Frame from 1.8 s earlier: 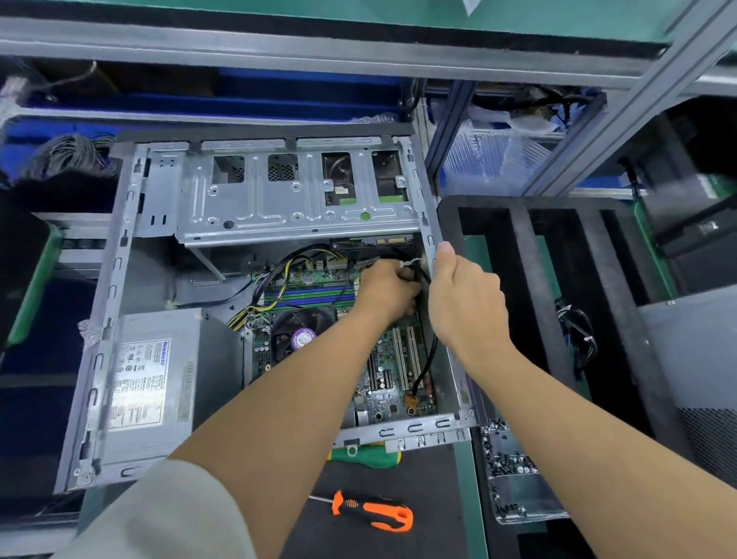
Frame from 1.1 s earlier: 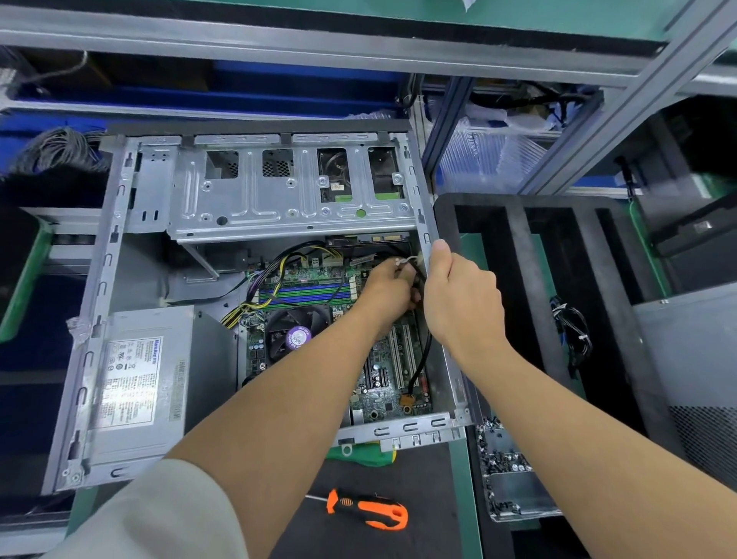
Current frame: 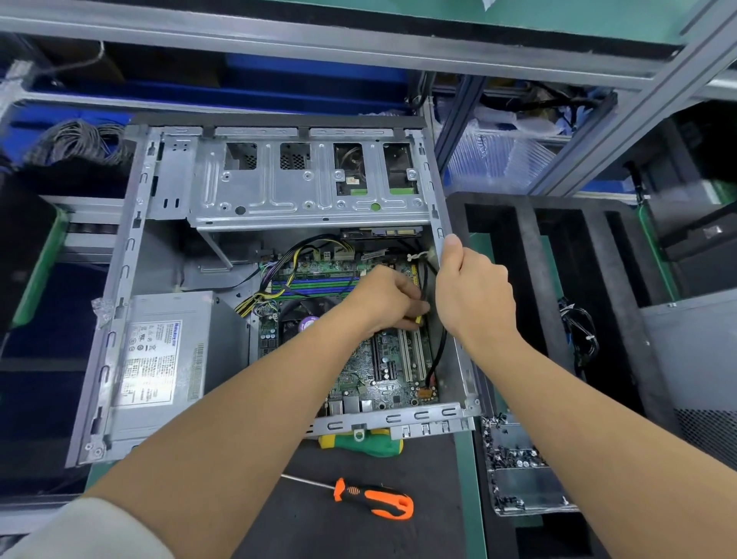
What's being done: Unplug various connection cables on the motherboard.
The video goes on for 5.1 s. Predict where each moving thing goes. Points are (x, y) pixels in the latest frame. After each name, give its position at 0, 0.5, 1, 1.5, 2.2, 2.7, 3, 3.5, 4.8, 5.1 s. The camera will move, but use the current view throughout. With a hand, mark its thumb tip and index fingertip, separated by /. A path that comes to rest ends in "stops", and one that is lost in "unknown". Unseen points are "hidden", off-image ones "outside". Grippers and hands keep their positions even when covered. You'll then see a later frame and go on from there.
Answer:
black front-panel cable: (420, 282) (419, 272) (419, 266) (418, 262) (419, 264) (418, 264) (417, 264) stops
left hand: (422, 309)/(420, 302) (376, 270)/(380, 252) unknown
right hand: (457, 233)/(439, 270) (456, 233)/(440, 276) (457, 235)/(440, 275) (457, 234)/(439, 264) (456, 233)/(441, 271) (455, 231)/(440, 270) (457, 232)/(441, 272) (461, 240)/(447, 274) (269, 283)/(285, 283) (287, 293)/(289, 291)

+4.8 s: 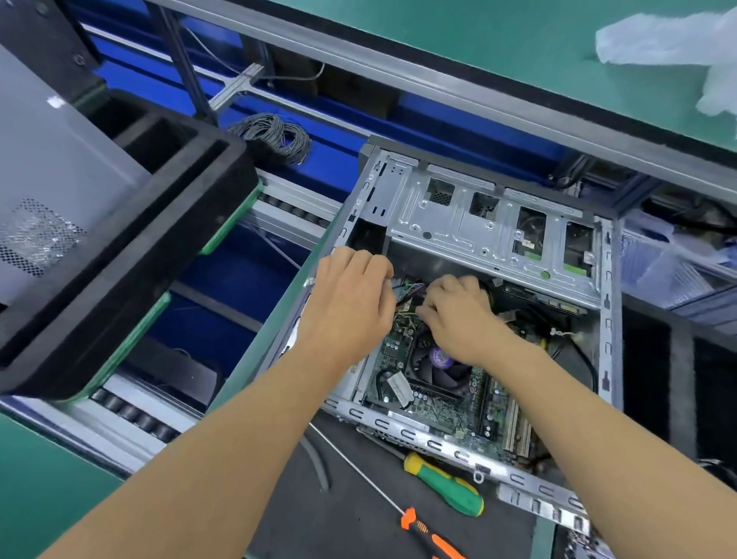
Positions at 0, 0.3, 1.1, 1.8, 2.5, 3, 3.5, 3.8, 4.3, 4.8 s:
thin yellow-black cable with white plug: (415, 302) (415, 302) (438, 307) (438, 302) (443, 302) stops
right hand: (418, 303)/(427, 308) (429, 318)/(432, 317) (460, 303)/(454, 280) (478, 307)/(460, 296) (457, 292)/(461, 289) (462, 295)/(461, 292) (464, 295)/(463, 287) (468, 297)/(465, 286) (469, 299)/(460, 288) (463, 295)/(463, 290)

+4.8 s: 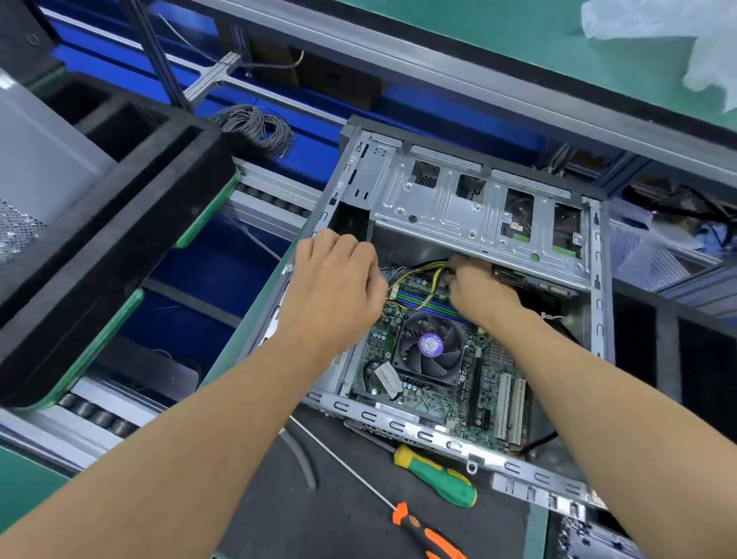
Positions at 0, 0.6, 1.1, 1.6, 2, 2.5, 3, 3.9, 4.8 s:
thin yellow-black cable with white plug: (432, 290) (428, 294) (438, 298) (451, 300) (459, 291) (474, 281) (450, 271) hidden (410, 261)
thick black-yellow power cable bundle: (423, 265) (423, 265) (423, 265) (423, 265) (423, 265) (423, 265) (423, 265) (431, 270) (450, 299)
left hand: (370, 265)/(364, 274) (371, 267)/(365, 273) (371, 267)/(363, 274) (372, 267)/(365, 274) (379, 275)/(385, 269) (457, 283)/(464, 282) (412, 269)/(418, 263) (418, 260)/(410, 261) (472, 295)/(454, 286)
right hand: (451, 282)/(451, 277) (445, 278)/(439, 273) (458, 289)/(453, 295) (493, 311)/(483, 297) (495, 293)/(492, 292) (504, 289)/(501, 283) (480, 292)/(479, 289) (539, 339)/(528, 331) (552, 348)/(567, 327)

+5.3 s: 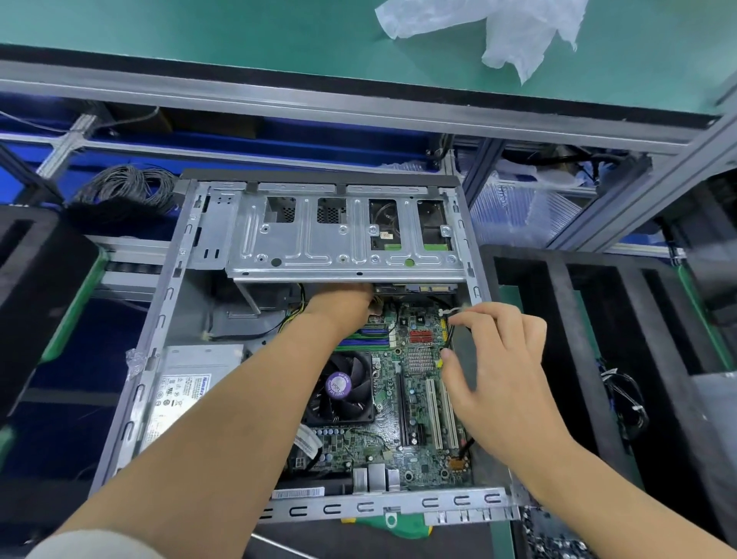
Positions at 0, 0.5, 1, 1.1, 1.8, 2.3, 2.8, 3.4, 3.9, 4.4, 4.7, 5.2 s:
thick black-yellow power cable bundle: (375, 304) (378, 304) (376, 304) (377, 303) (302, 310) (299, 311) stops

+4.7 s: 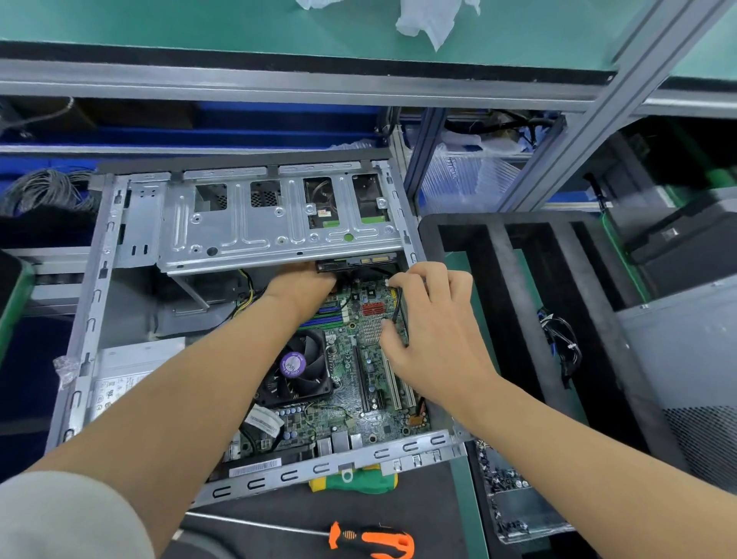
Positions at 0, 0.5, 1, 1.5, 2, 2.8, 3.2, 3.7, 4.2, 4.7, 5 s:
thick black-yellow power cable bundle: (244, 302) (245, 302) (262, 292) (282, 280) (284, 275) (278, 278) (280, 279) (281, 275) (245, 274) (228, 285) (228, 304)
left hand: (307, 287)/(320, 283) (306, 289)/(316, 292) (323, 289)/(310, 291) (308, 347)/(287, 314) (291, 337)/(284, 319) (282, 337)/(285, 321) stops
right hand: (387, 320)/(397, 285) (388, 319)/(399, 284) (388, 319)/(397, 286) (372, 344)/(348, 323) (344, 287)/(319, 283) (332, 287)/(316, 277) (331, 283)/(318, 279) (337, 284)/(334, 280) (304, 269)/(322, 289) (309, 236)/(284, 232) (222, 280)/(262, 279)

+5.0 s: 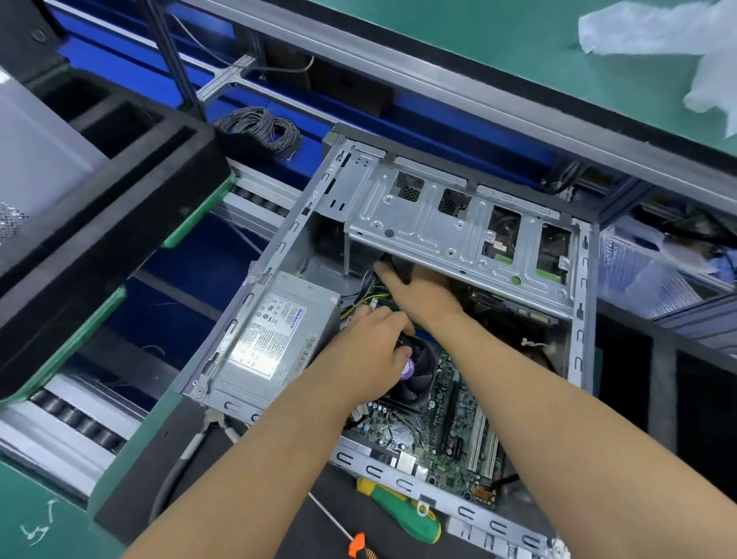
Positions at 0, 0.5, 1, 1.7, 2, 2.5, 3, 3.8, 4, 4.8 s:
thick black-yellow power cable bundle: (368, 284) (358, 266) (362, 275) (389, 294) (360, 288) (360, 281) (355, 279) (353, 280) stops
left hand: (407, 341)/(410, 325) (406, 339)/(408, 323) (372, 343)/(399, 318) (367, 297)/(403, 274) (335, 277)/(354, 265) (330, 288)/(348, 278) (330, 290)/(350, 279) (326, 291)/(348, 279) (331, 289)/(348, 282) (335, 289)/(349, 283)
right hand: (376, 261)/(399, 276) (366, 266)/(369, 263) (391, 272)/(400, 270) (379, 375)/(390, 341) (352, 402)/(351, 361) (369, 404)/(381, 305) (366, 327)/(382, 326) (349, 322)/(359, 324) (361, 326)/(365, 319) (362, 317)/(365, 318)

